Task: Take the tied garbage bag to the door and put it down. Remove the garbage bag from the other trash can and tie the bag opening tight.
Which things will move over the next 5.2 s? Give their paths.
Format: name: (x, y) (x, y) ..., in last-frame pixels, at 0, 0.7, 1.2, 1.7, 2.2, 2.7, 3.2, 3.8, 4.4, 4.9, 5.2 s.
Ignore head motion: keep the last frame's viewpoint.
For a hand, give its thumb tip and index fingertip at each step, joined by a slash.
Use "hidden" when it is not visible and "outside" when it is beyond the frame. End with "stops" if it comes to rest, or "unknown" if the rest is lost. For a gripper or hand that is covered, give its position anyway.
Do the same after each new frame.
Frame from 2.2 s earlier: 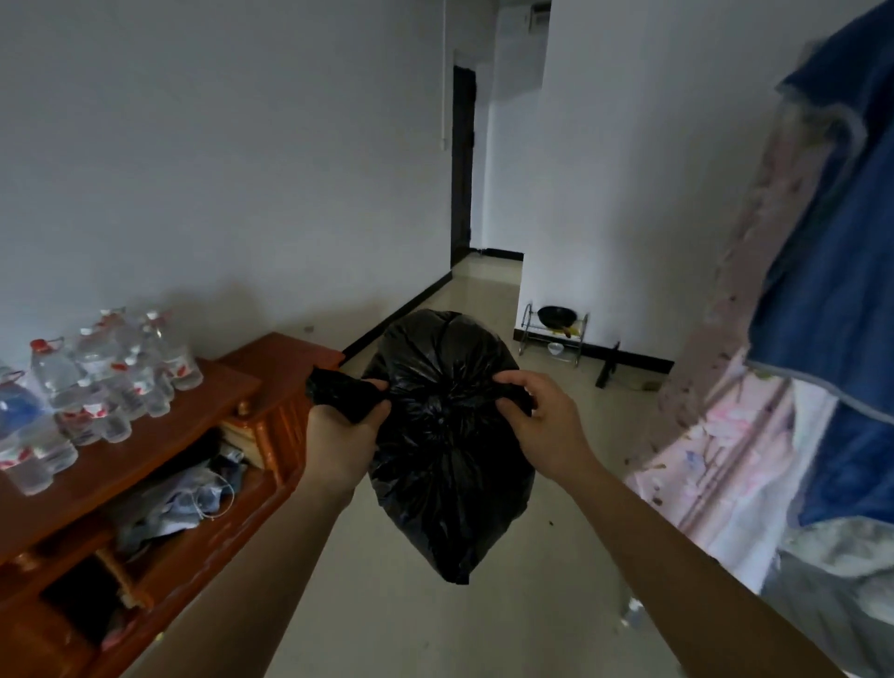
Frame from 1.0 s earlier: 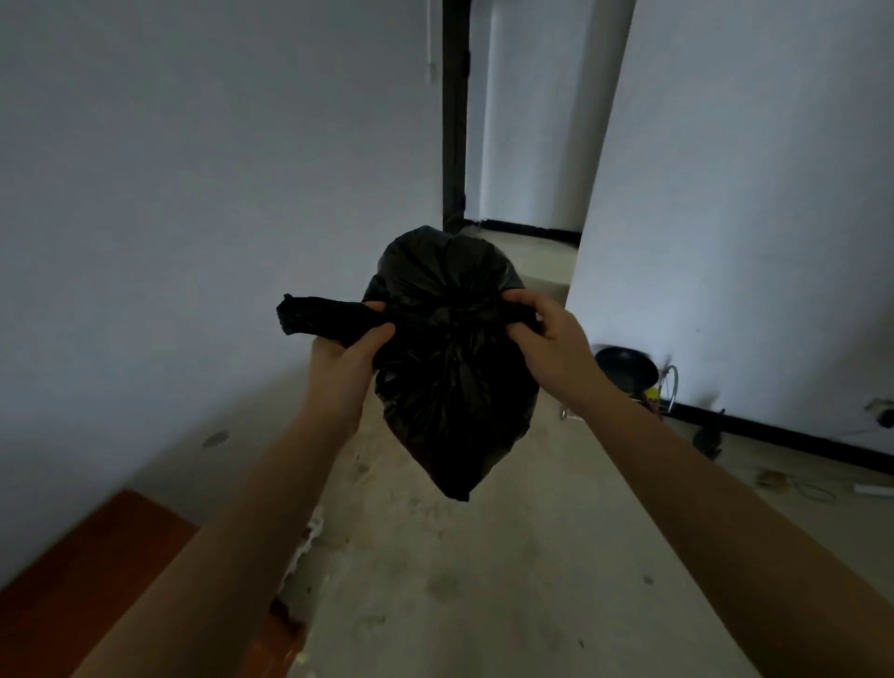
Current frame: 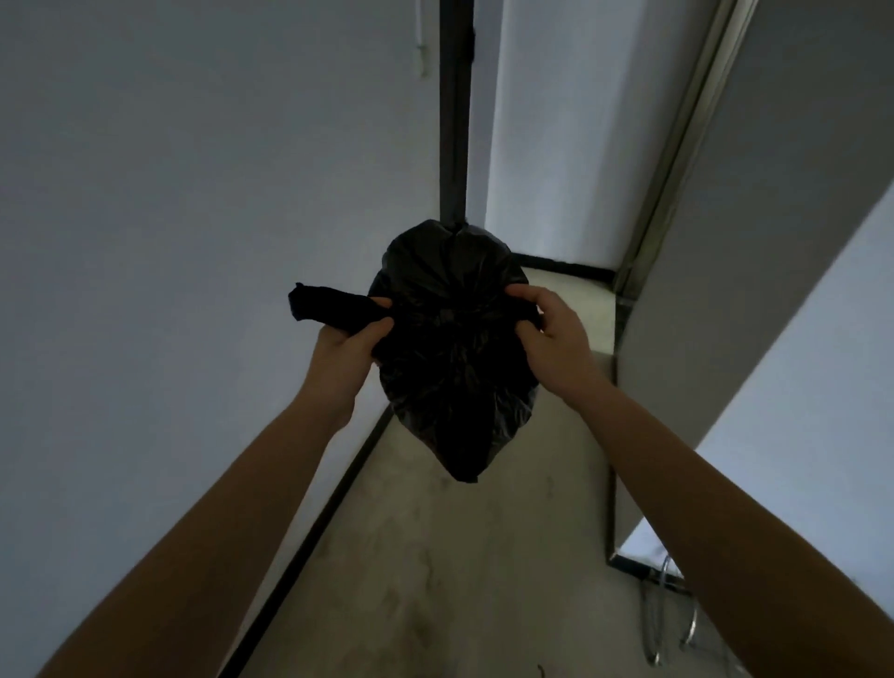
knotted black garbage bag: (455, 344) (490, 194) (475, 181) (475, 260) (450, 336) (448, 347) (448, 347) hidden hidden hidden hidden
left hand: (391, 320)/(396, 305) (464, 168)/(467, 162) (456, 162)/(459, 159) (464, 237)/(467, 235) (444, 313)/(440, 323) (442, 295)/(441, 302) (496, 202)/(494, 196) (657, 167)/(680, 150) outside outside unknown
right hand: (522, 324)/(506, 292) (517, 183)/(525, 173) (493, 172)/(491, 163) (486, 246)/(489, 243) (463, 323)/(465, 324) (471, 304)/(471, 306) (518, 213)/(527, 211) (662, 192)/(693, 185) outside unknown

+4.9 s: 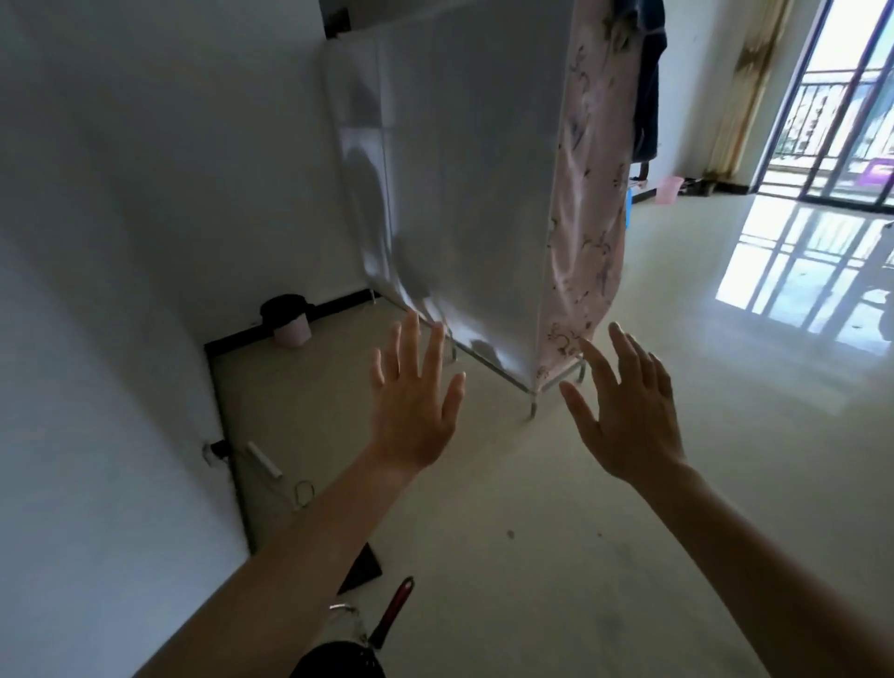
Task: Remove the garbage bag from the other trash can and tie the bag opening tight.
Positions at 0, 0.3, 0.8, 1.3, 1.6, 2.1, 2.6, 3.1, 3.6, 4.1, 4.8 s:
black garbage bag with yellow scraps: (284, 310) (284, 310) (284, 310) (284, 310) (284, 310) (284, 310) (284, 310) (284, 310) (284, 309) (276, 287) (269, 278)
left hand: (457, 376)/(435, 326) (421, 286)/(407, 253) (330, 250)/(312, 233) (311, 218)/(303, 212) (296, 200)/(286, 198) (262, 205)/(256, 215) (255, 215)/(245, 226) (260, 277)/(250, 283) (267, 321)/(268, 323) (266, 291)/(268, 291) (248, 278)/(246, 277)
right hand: (569, 384)/(587, 340) (493, 289)/(500, 260) (382, 245)/(384, 224) (356, 207)/(359, 192) (337, 182)/(340, 172) (299, 195)/(302, 190) (290, 210)/(294, 207) (291, 258)/(298, 263) (305, 300)/(307, 308) (284, 282)/(286, 286) (280, 272)/(284, 273)

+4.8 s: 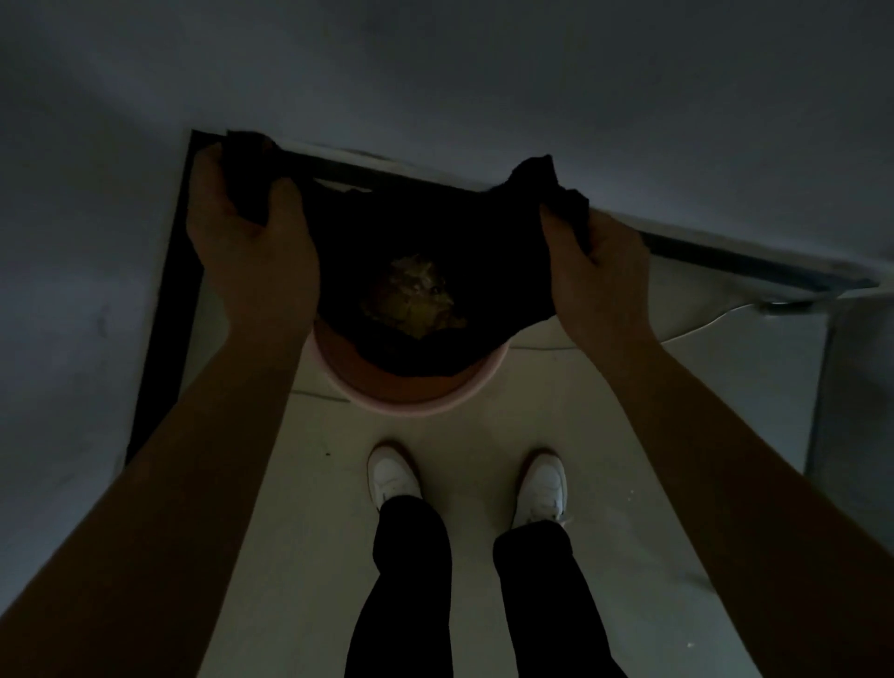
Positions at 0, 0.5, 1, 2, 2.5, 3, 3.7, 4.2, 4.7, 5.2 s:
black garbage bag with yellow scraps: (426, 280) (471, 259) hidden (609, 544) (586, 496) (575, 502) (565, 481) (553, 482) (546, 473) (544, 487)
left hand: (280, 193)/(277, 162) outside unknown
right hand: (546, 211)/(554, 267) outside unknown

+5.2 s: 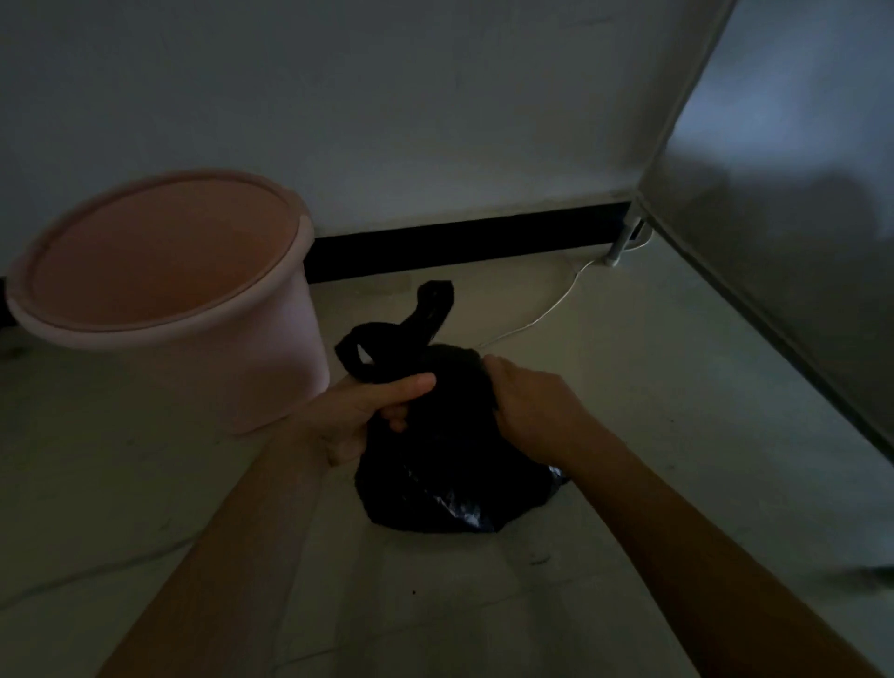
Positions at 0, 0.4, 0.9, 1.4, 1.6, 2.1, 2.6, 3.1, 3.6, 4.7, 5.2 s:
black garbage bag with yellow scraps: (454, 440) (462, 447) (480, 439) (457, 425) (464, 424) (467, 431) (461, 436) (461, 425) (454, 447) (490, 437) (491, 434)
left hand: (437, 386)/(421, 389) (410, 333)/(413, 375) (435, 334)/(468, 365) (407, 329)/(417, 336) (422, 357)/(406, 348) (423, 355)/(415, 353) (370, 342)/(364, 362) (367, 316)/(376, 351) (345, 317)/(356, 348) (334, 333)/(367, 374) (440, 372)/(438, 388)
right hand: (488, 391)/(485, 367) (463, 428)/(469, 401) (505, 310)/(497, 309) (479, 408)/(513, 387) (506, 360)/(511, 343) (501, 355)/(486, 358) (480, 382)/(462, 401) (474, 350)/(478, 357) (484, 398)/(464, 393) (624, 361)/(609, 368) (538, 365)/(539, 393)

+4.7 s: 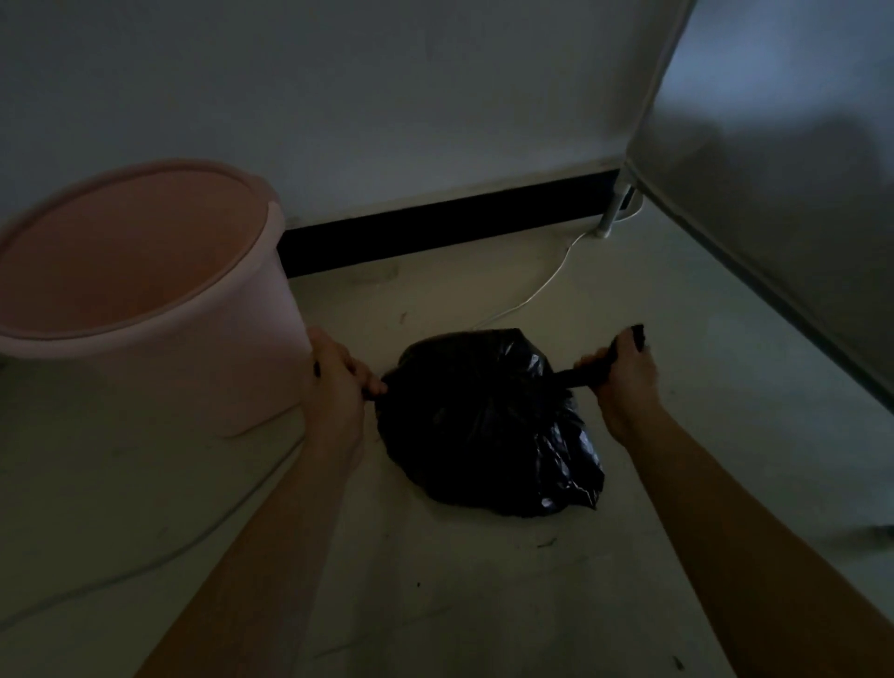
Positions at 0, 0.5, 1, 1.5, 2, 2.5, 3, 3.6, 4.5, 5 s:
black garbage bag with yellow scraps: (486, 422) (489, 419) (483, 405) (469, 442) (467, 442) (467, 407) (473, 440) (463, 437) (490, 457) (476, 436)
left hand: (314, 326)/(353, 366) (428, 358)/(429, 375) (404, 318)/(442, 317) (414, 379)/(414, 376) (418, 380)/(415, 377) (370, 329)/(388, 338) (442, 346)/(437, 341) (418, 388)/(402, 370) (466, 375)/(489, 396) (398, 347)/(415, 372)
right hand: (621, 334)/(607, 342) (532, 345)/(536, 373) (557, 314)/(544, 323) (509, 389)/(507, 405) (508, 385)/(507, 400) (532, 326)/(523, 346) (471, 368)/(473, 365) (486, 356)/(486, 374) (455, 299)/(449, 315) (523, 319)/(507, 335)

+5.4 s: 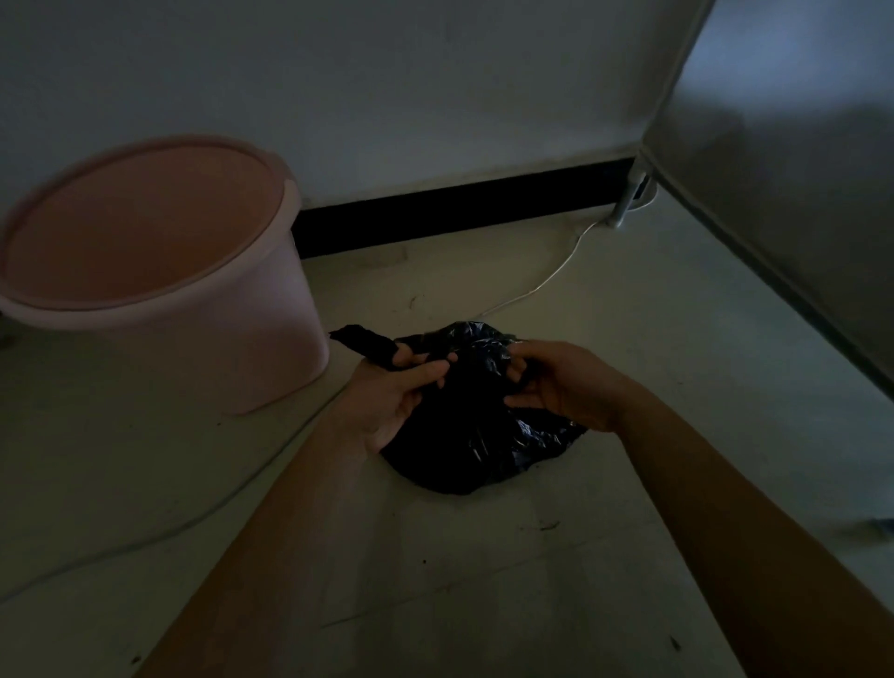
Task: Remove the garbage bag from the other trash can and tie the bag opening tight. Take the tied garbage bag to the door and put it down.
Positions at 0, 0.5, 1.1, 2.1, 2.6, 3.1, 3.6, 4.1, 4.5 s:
black garbage bag with yellow scraps: (472, 417) (480, 431) (468, 438) (430, 447) (436, 442) (427, 442) (422, 457) (248, 183) hidden
left hand: (445, 375)/(402, 369) (450, 388)/(427, 373) (410, 351)/(409, 356) (415, 353)/(391, 351) (423, 347)/(409, 344) (374, 384)/(369, 379) (367, 439)/(382, 446) outside/(46, 216) unknown
right hand: (505, 349)/(514, 368) (487, 382)/(473, 362) (476, 379)/(480, 375) (489, 355)/(492, 363) (476, 343)/(474, 338) (482, 392)/(506, 367) (475, 426)/(496, 394) (443, 100)/(482, 60) unknown

